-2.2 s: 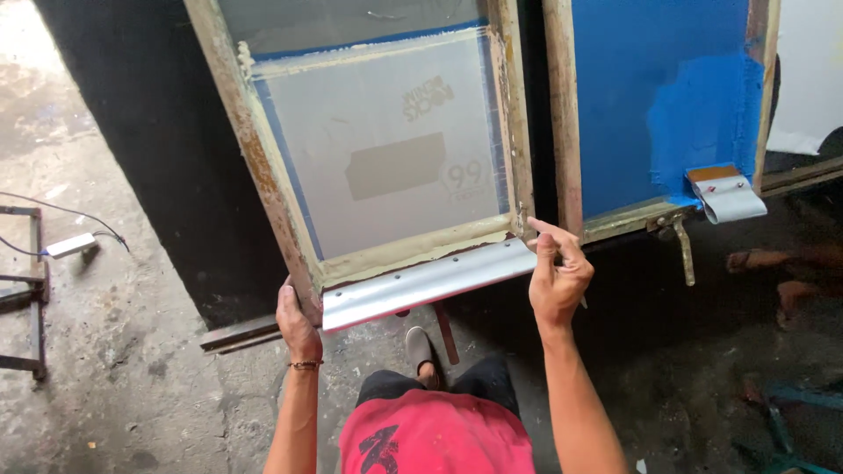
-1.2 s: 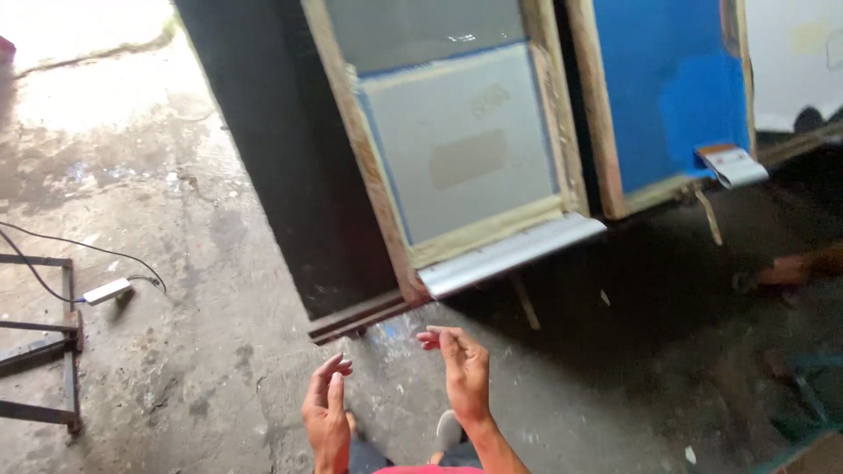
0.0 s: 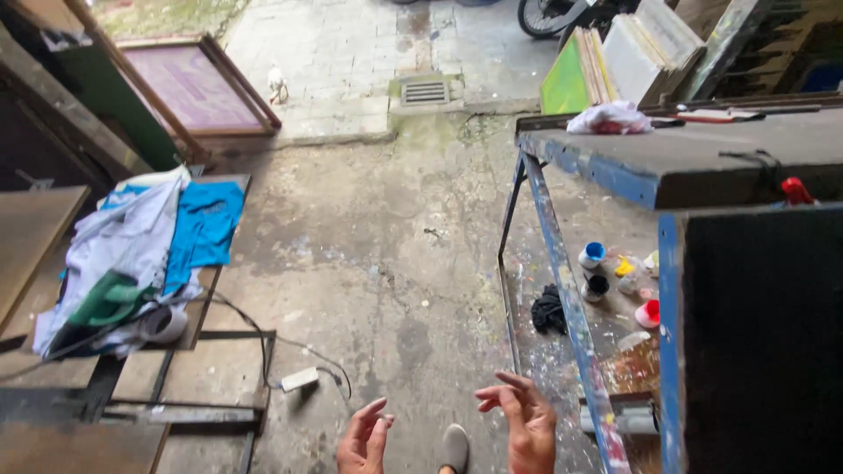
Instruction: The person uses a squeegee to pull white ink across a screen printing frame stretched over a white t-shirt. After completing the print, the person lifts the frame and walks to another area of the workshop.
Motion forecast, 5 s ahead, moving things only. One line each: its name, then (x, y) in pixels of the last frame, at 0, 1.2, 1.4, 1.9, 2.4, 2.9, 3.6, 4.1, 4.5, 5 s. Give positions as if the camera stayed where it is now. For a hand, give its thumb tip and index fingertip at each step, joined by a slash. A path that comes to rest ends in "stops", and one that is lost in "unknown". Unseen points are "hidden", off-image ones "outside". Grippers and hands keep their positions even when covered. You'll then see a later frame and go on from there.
left hand: (379, 419)/(383, 402) (456, 66)/(462, 69) (480, 56)/(486, 60) (551, 12)/(558, 18) outside outside outside outside outside outside
right hand: (504, 389)/(495, 377) (507, 61)/(502, 62) (530, 33)/(526, 34) (586, 5)/(590, 6) outside outside outside outside outside outside

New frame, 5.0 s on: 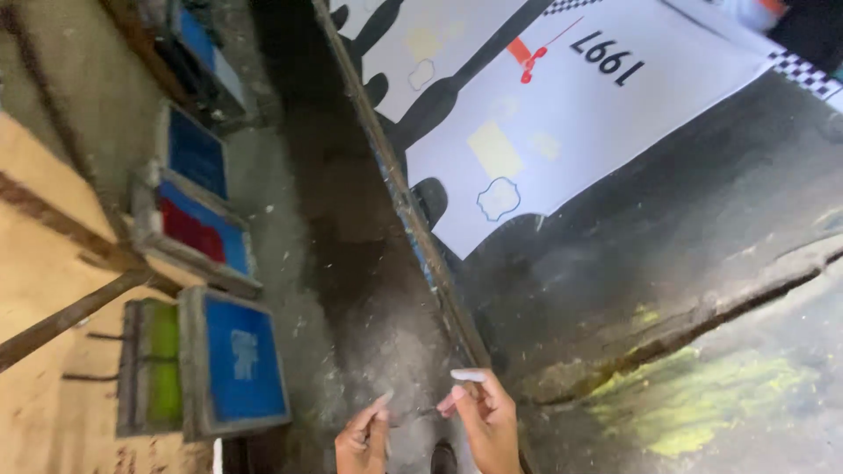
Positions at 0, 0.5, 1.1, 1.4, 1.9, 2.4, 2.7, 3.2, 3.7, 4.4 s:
left hand: (383, 409)/(388, 393) (344, 261)/(355, 251) (273, 157)/(286, 157) (267, 117)/(279, 119) (291, 72)/(301, 71) (281, 21)/(292, 22) (273, 21)/(283, 24) (293, 32)/(302, 35) (333, 41)/(345, 52) (356, 41)/(365, 53)
right hand: (457, 387)/(452, 378) (391, 261)/(388, 261) (313, 142)/(313, 148) (308, 100)/(311, 108) (315, 30)/(311, 41) (312, 32)/(308, 36) (304, 26)/(306, 30) (303, 29)/(298, 35) (344, 47)/(343, 48) (366, 64)/(369, 65)

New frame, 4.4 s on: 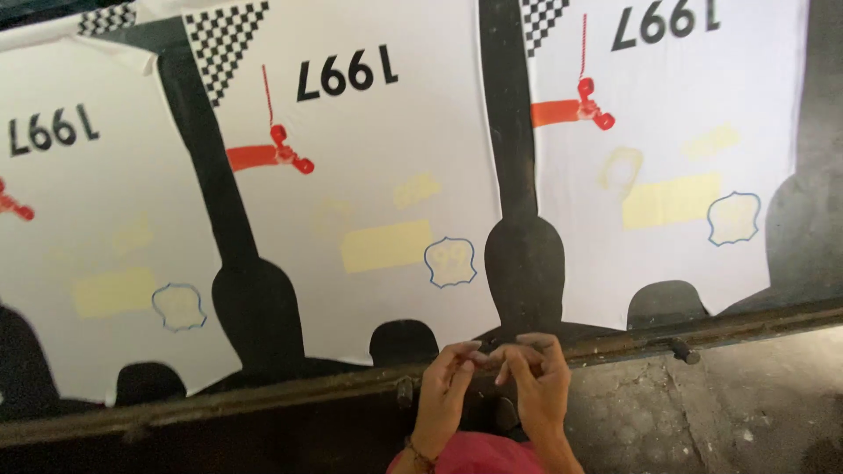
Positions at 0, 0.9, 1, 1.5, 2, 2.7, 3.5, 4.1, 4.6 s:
left hand: (471, 358)/(481, 347) (474, 351)/(488, 345) (482, 350)/(492, 353) (624, 375)/(628, 375) (653, 385)/(655, 383) (625, 356)/(630, 357) (750, 377)/(753, 377) (757, 373)/(763, 375) (761, 373)/(763, 375)
right hand: (511, 349)/(518, 345) (513, 382)/(526, 373) (547, 387)/(554, 379) (720, 424)/(713, 413) (729, 415)/(716, 411) (698, 376)/(686, 385) outside/(827, 367) outside/(829, 350) outside/(838, 369)

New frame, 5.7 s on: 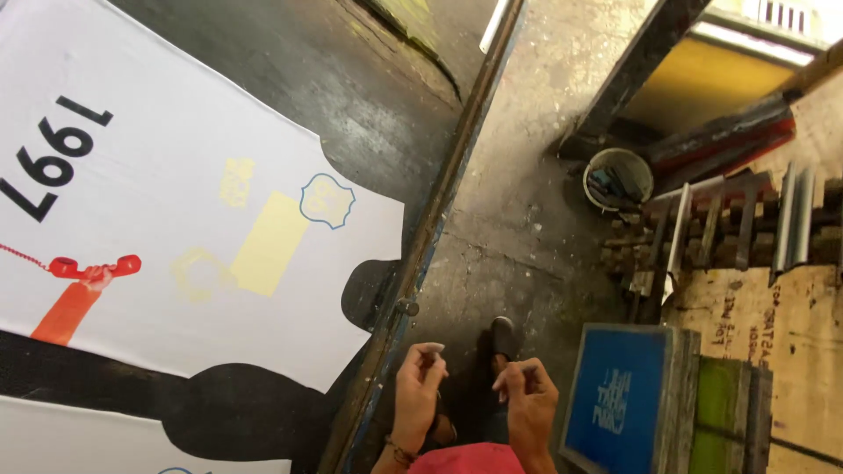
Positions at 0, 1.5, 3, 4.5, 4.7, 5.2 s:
left hand: (441, 360)/(444, 350) (645, 440)/(657, 438) outside outside outside outside
right hand: (514, 361)/(506, 383) outside outside outside outside outside

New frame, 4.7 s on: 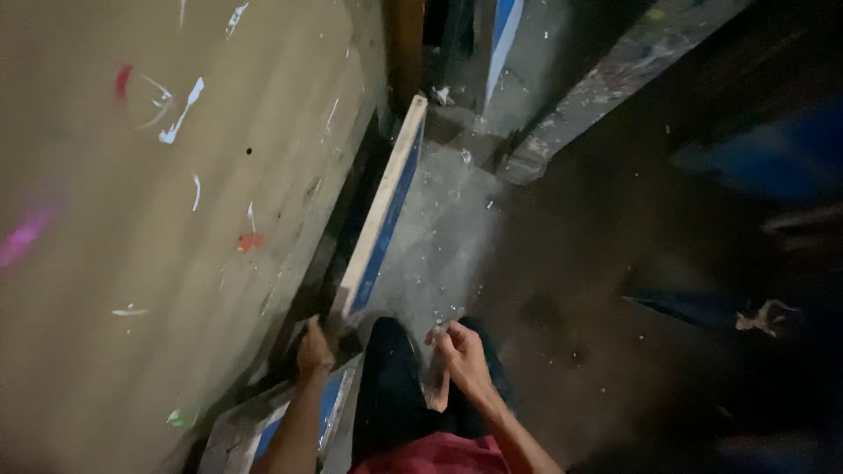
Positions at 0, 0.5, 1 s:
wooden screen frame with dark blue mesh: (387, 211) (411, 194) (409, 220)
left hand: (320, 352)/(317, 317) (388, 304)/(382, 298) (390, 301)/(382, 297)
right hand: (439, 329)/(436, 347) (458, 368)/(458, 391) (437, 381)/(436, 391)

